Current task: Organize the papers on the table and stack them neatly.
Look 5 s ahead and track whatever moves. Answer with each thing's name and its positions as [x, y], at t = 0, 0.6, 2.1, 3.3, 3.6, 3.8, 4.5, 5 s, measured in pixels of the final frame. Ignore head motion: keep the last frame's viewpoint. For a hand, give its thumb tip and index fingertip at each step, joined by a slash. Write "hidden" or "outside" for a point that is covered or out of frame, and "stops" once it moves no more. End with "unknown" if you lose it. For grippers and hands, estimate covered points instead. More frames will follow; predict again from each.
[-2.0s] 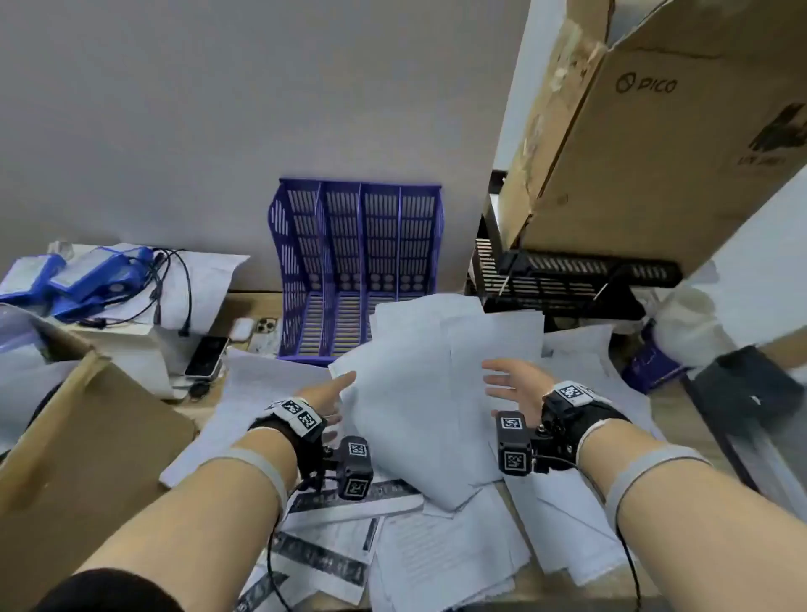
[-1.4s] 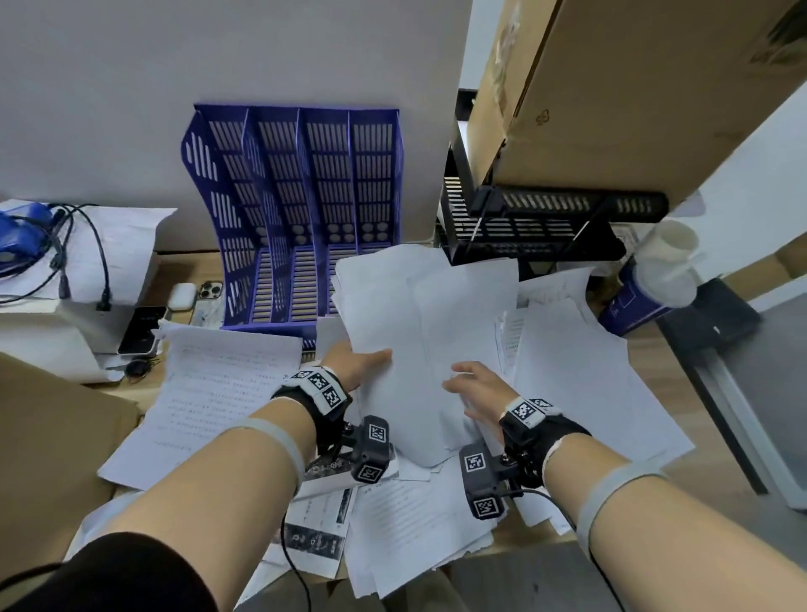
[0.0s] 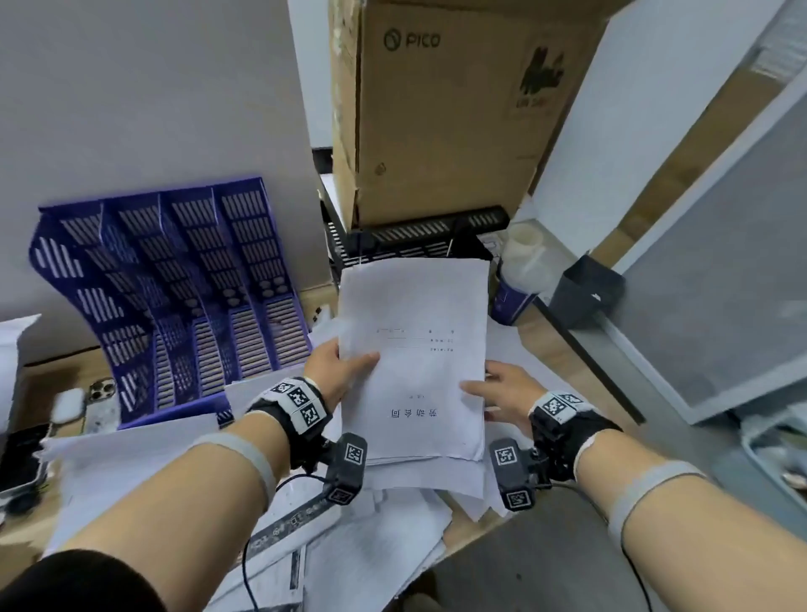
stack of white papers with title page: [414, 360] [450, 433] [284, 461] [252, 550] [248, 546] [267, 509] [236, 430] [325, 441]
handwritten white sheet: [120, 473] [120, 473] [120, 473] outside outside outside outside outside
left hand: [377, 358]/[373, 352] [456, 391]/[444, 371] outside outside outside outside [124, 461]/[154, 438] [244, 482]/[196, 470]
right hand: [461, 388]/[458, 376] [505, 390]/[483, 397] [305, 401]/[295, 394] [242, 482]/[229, 480] [240, 482]/[226, 482] [254, 447]/[213, 435] [270, 353]/[244, 352] [349, 387]/[333, 375]

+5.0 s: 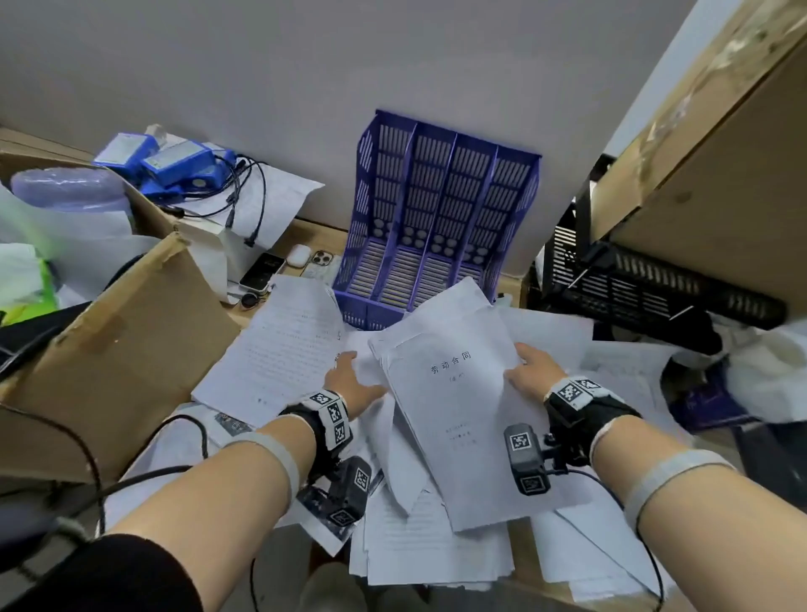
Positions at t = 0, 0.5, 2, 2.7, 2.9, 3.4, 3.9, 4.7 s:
stack of white papers with title page: [460, 404] [419, 397] [288, 320] [329, 379] [316, 376] [278, 347] [281, 350] [340, 427]
left hand: [386, 389]/[356, 355] [369, 401]/[378, 385] [244, 381]/[244, 364] [263, 410]/[263, 396] [251, 414]/[249, 401] [244, 411]/[251, 403] [238, 406]/[211, 404] [226, 390]/[228, 417]
right hand: [509, 375]/[498, 356] [475, 371]/[458, 347] [321, 276]/[331, 267] [382, 365]/[391, 353] [377, 352]/[399, 350] [324, 253]/[326, 262] [323, 357]/[336, 368] [392, 387]/[385, 391]

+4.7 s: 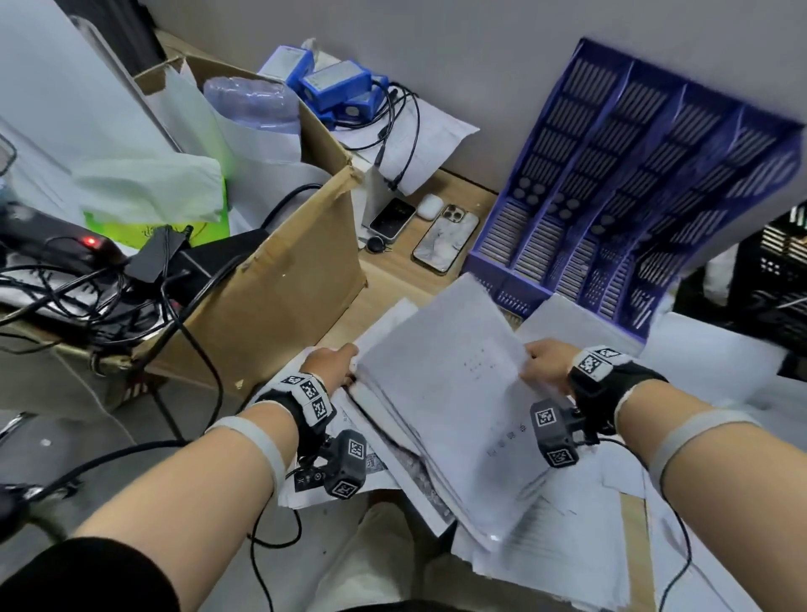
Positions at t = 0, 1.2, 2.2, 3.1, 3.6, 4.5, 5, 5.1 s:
stack of white papers with title page: [464, 404] [575, 390] [466, 332] [595, 458] [552, 412] [491, 373] [459, 350] [473, 390]
printed sheet with black stripes: [406, 467] [425, 379] hidden hidden hidden hidden hidden hidden
pile of printed pages: [561, 543] [561, 543] [561, 543] [561, 543] [561, 543] [571, 532] [551, 536] [588, 558]
left hand: [357, 339]/[353, 365] [421, 388]/[402, 321] [403, 296]/[400, 282] [570, 436]/[583, 418] [536, 376]/[489, 337] [467, 328]/[468, 325] [417, 343]/[418, 326] [436, 365]/[429, 361]
right hand: [526, 376]/[516, 377] [629, 414]/[630, 401] [533, 352]/[530, 358] [652, 490]/[648, 472] [612, 437]/[630, 432] [586, 437]/[588, 418] [595, 368]/[557, 386] [604, 374]/[560, 401]

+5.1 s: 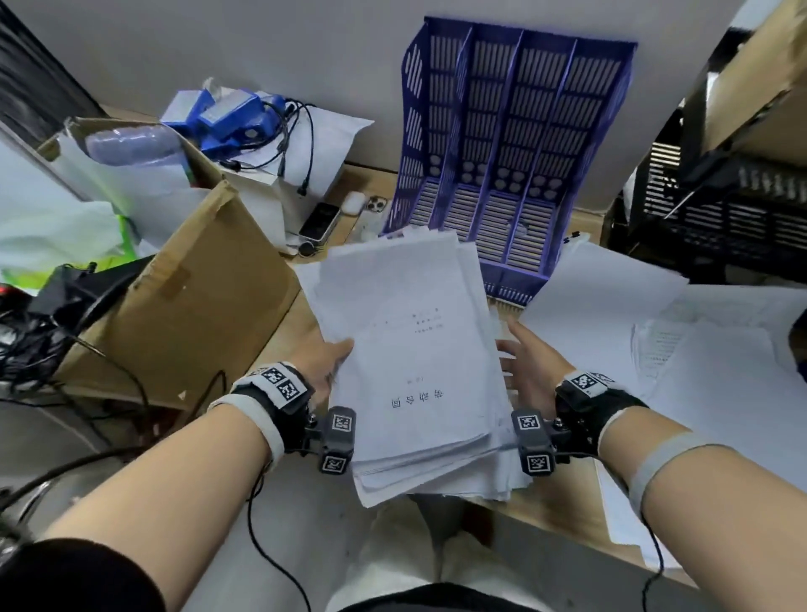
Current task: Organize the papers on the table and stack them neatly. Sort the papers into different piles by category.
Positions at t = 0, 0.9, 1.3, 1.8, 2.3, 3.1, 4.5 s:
stack of white papers with title page: [406, 360] [435, 395] [383, 371] [381, 324] stops
blank white sheet: [599, 309] [599, 309] [560, 317] [535, 362] [547, 397] [555, 358] [536, 408]
white sheet with text on one side: [719, 385] [719, 385] [719, 385] [719, 385] [742, 423] [731, 479] [542, 391]
left hand: [352, 341]/[353, 339] [406, 374]/[392, 368] [340, 340]/[321, 324] [497, 363]/[467, 331] [496, 358]/[491, 346] [648, 440]/[629, 411] [510, 399]/[486, 345]
right hand: [506, 316]/[478, 350] [493, 394]/[485, 387] [509, 401]/[512, 389] [528, 434]/[519, 418] [710, 460]/[752, 471] [733, 574]/[717, 583] [580, 435]/[592, 418]

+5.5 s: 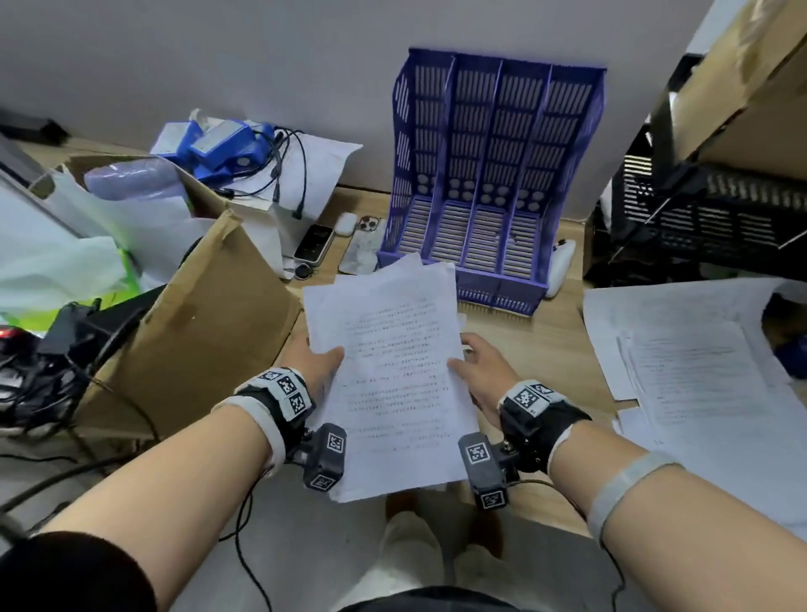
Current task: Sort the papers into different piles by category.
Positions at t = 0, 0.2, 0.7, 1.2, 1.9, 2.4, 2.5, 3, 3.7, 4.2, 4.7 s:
stack of white papers with title page: [394, 380] [395, 387] [386, 331] stops
white sheet with text on one side: [391, 379] [379, 388] [339, 343] [339, 343] hidden hidden hidden hidden hidden hidden hidden
stapled printed document: [706, 391] [706, 391] [747, 434] [756, 428] outside outside [806, 487] [805, 456] outside [787, 394] [719, 358]
left hand: [344, 348]/[334, 338] [359, 348]/[327, 325] [600, 395]/[596, 383] [665, 406]/[644, 392] [713, 442]/[701, 403] [722, 442]/[711, 427] [723, 433]/[700, 411] [647, 321]/[628, 337] outside/[770, 416] [700, 350]/[690, 334] [626, 342]/[608, 314]
right hand: [447, 363]/[443, 346] [461, 376]/[470, 359] [738, 486]/[755, 476] [789, 480]/outside [792, 545]/[781, 551] [790, 537]/[796, 535] [791, 528]/[792, 525] outside outside [787, 446]/[779, 434] [698, 412]/[693, 408]

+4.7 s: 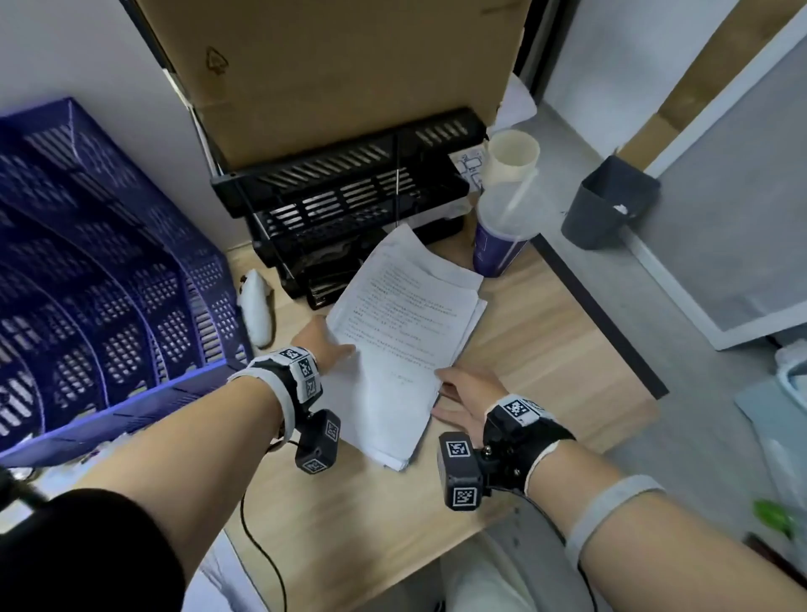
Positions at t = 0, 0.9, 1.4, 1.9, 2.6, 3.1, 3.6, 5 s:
stack of white papers with title page: [221, 580] [221, 580] [115, 610] [24, 558] [79, 477] [31, 488] [31, 536] [50, 512]
stapled printed document: [397, 341] [96, 577] outside hidden hidden hidden hidden hidden
left hand: [353, 345]/[329, 324] outside/[32, 607] outside outside outside outside outside [4, 517]/outside
right hand: [433, 377]/[431, 372] [136, 529]/[130, 506] [151, 557]/[208, 480] [113, 535]/[105, 495] [166, 481]/[176, 415] [142, 466]/[107, 412] [38, 457]/[134, 403] [45, 456]/[51, 432]

